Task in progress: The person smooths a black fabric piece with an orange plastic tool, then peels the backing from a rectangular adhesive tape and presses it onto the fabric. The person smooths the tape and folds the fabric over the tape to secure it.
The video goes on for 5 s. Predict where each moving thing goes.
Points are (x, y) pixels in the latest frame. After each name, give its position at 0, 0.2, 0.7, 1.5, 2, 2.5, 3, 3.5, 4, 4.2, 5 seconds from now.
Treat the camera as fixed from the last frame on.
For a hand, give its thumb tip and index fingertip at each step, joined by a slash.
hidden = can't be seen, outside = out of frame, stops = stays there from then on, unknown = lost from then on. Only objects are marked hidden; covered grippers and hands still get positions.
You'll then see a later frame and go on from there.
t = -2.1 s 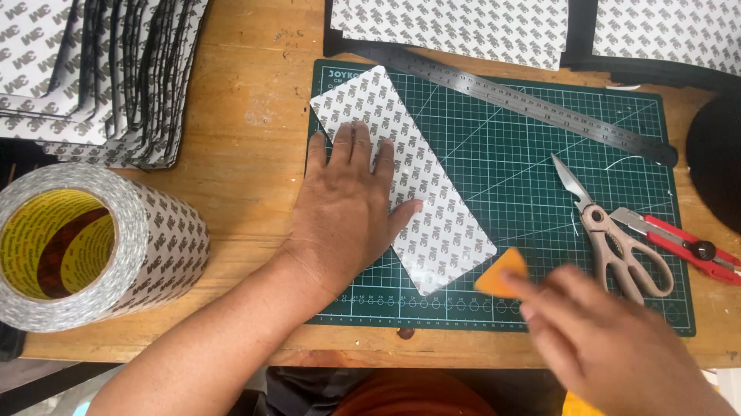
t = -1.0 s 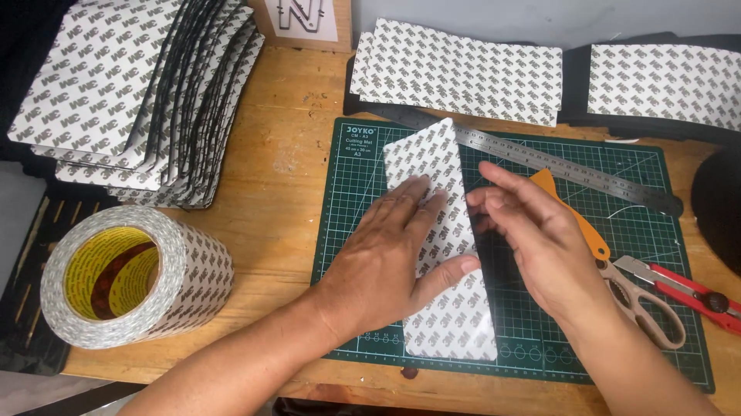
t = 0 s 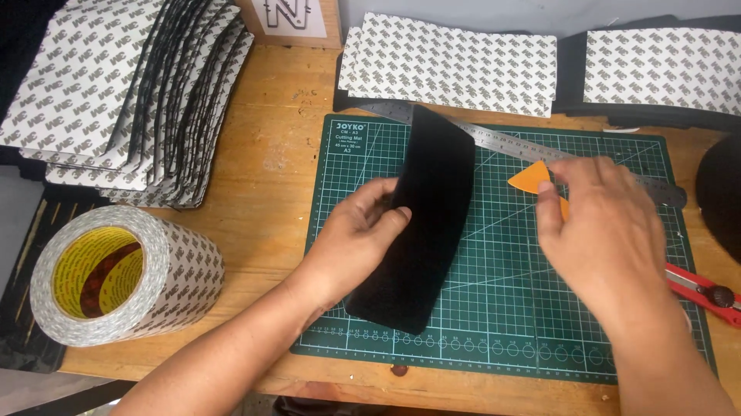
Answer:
black fabric piece with 3M tape backing: (419, 222) (414, 219) (424, 252) (416, 235) (416, 232) (414, 224) (400, 249) (418, 243) (420, 248) (420, 240) (417, 235)
orange plastic scraper: (553, 196) (556, 202) (557, 175) (433, 188) (423, 161) (436, 152) (398, 192) (406, 286) (441, 363) (446, 303) (485, 315)
left hand: (408, 211)/(420, 191) (399, 203)/(397, 175) (425, 238)/(411, 203) (452, 324)/(435, 285) (453, 323)/(434, 286) (465, 307)/(441, 257) (376, 187)/(382, 139) (406, 215)/(401, 164) (422, 237)/(398, 181) (417, 228)/(395, 172) (429, 256)/(407, 180)
right hand: (544, 187)/(558, 173) (540, 218)/(566, 200) (551, 182)/(566, 164) (448, 224)/(437, 184) (431, 190)/(430, 161) (448, 174)/(442, 146) (411, 225)/(406, 211) (419, 336)/(400, 279) (468, 412)/(428, 359) (494, 355)/(448, 294) (510, 370)/(485, 308)

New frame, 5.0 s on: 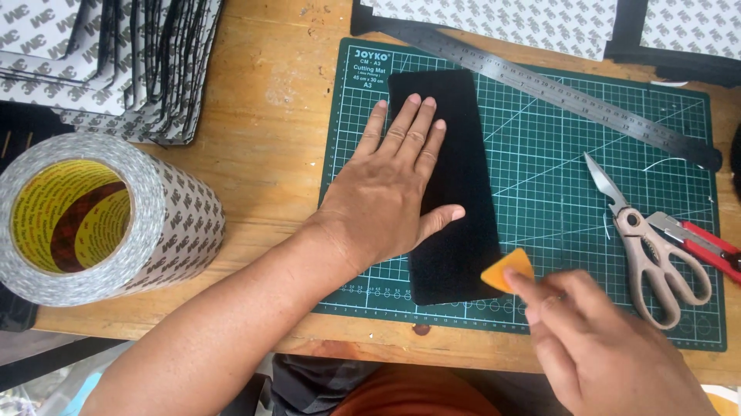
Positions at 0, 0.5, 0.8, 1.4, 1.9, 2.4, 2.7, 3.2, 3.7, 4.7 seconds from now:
black fabric piece with 3M tape backing: (452, 187) (449, 190) (447, 193) (448, 191) (453, 195) (448, 190) (451, 191) (447, 188) (449, 190) (466, 195)
orange plastic scraper: (513, 275) (503, 211) (487, 171) (466, 82) (433, 74) (487, 167) (508, 239) (435, 231) (507, 280) hidden
left hand: (464, 211)/(444, 123) (467, 237)/(435, 122) (468, 238)/(436, 125) (468, 236)/(434, 126) (469, 236)/(433, 124) (468, 237)/(432, 124) (447, 169)/(433, 124) (419, 166)/(432, 126) (418, 164)/(433, 125) (439, 170)/(457, 124)
right hand: (535, 330)/(511, 268) (513, 261)/(499, 203) (487, 213)/(481, 163) (462, 117)/(461, 78) (444, 105)/(424, 80) (507, 204)/(481, 162) (530, 281)/(498, 239) (454, 273)/(431, 222) (531, 320)/(498, 269) (499, 165)/(502, 124)

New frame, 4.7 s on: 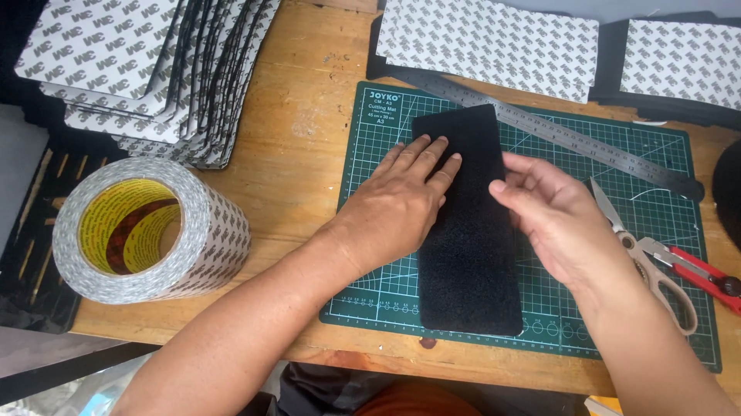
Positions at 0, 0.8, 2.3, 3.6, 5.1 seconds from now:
black fabric piece with 3M tape backing: (467, 220) (464, 187) (463, 176) (92, 26) (117, 18)
left hand: (443, 197)/(457, 157) (427, 141)/(433, 132) (421, 126)/(428, 111) (418, 162)/(408, 167) (434, 140)/(423, 156)
right hand: (496, 193)/(497, 157) (519, 212)/(512, 158) (490, 208)/(495, 162) outside (523, 79)/(536, 50)

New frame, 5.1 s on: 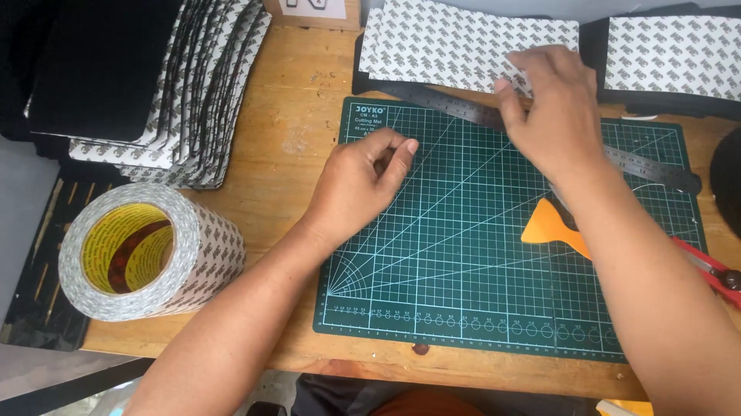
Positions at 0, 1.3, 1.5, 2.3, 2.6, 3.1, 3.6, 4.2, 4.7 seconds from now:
orange plastic scraper: (564, 233) (576, 155) (571, 151) stops
rectangular 3M adhesive tape sheet: (475, 49) (475, 49) (475, 49) (468, 43) (467, 40) (470, 51) (502, 154) (473, 156) (481, 159)
left hand: (413, 148)/(405, 164) (428, 170)/(423, 179) (429, 171)/(424, 179) (431, 173)/(430, 176) (429, 170)/(430, 174) (336, 93)/(348, 75) (387, 125)/(389, 107) (363, 125)/(364, 122) (383, 128)/(385, 116)
right hand: (501, 83)/(512, 53) (611, 187)/(600, 144) (596, 155)/(594, 107) (519, 94)/(519, 66) (545, 61)/(539, 48) (595, 39)/(589, 45) (602, 147)/(587, 126) (604, 170)/(586, 138) (617, 175)/(600, 148)

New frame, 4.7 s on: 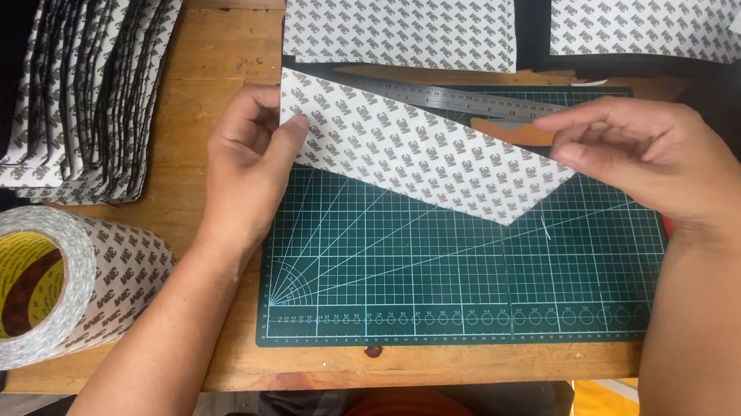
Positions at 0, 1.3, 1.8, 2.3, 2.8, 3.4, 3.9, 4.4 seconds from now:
rectangular 3M adhesive tape sheet: (423, 144) (402, 141) (400, 155) (415, 182) stops
plain black fabric piece: hidden hidden hidden hidden hidden (382, 44) (390, 37) (383, 29)
stack of 3M tape sheets: (399, 32) (399, 32) (399, 32) (399, 32) (390, 17) (387, 7) (394, 3) (380, 1)
left hand: (302, 120)/(301, 107) (255, 108)/(301, 100) (250, 101)/(281, 139) (322, 141)/(302, 174) (329, 136)/(315, 149) (304, 89)/(326, 50) (335, 41)/(340, 26) (336, 34)/(339, 18)
right hand: (562, 151)/(543, 124) (528, 216)/(514, 201) (512, 229)/(534, 253) (509, 122)/(492, 105) (459, 75)/(448, 47) (462, 55)/(444, 31) (441, 55)/(441, 28) (440, 40)/(439, 26)

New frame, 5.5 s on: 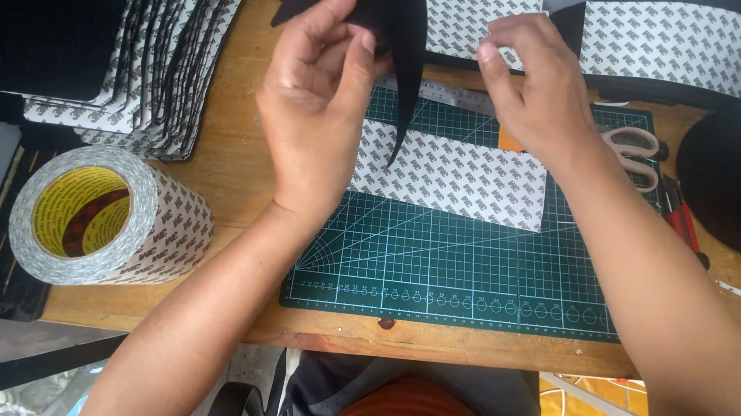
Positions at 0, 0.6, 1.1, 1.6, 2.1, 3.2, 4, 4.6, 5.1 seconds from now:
rectangular 3M adhesive tape sheet: (440, 173) (440, 173) (440, 173) (446, 172) (473, 152) (466, 229) (459, 243) (458, 248) (464, 247)
plain black fabric piece: (399, 40) (461, 218) (457, 247) (462, 242) (462, 242) (462, 242) (462, 242) (462, 242) hidden
left hand: (366, 45)/(347, 3) (439, 147)/(389, 149) (377, 198)/(368, 192) (381, 207)/(369, 196) (379, 205)/(366, 191) (354, 179)/(361, 176) (367, 189)/(364, 191) (380, 222)/(368, 192) (389, 293)/(408, 211)
right hand: (481, 61)/(486, 44) (509, 217)/(500, 188) (526, 230)/(509, 219) (545, 176)/(576, 163) (588, 153)/(599, 142) (589, 220)/(580, 182) (568, 252)/(585, 275) (560, 252)/(576, 261) (560, 269)/(563, 175)

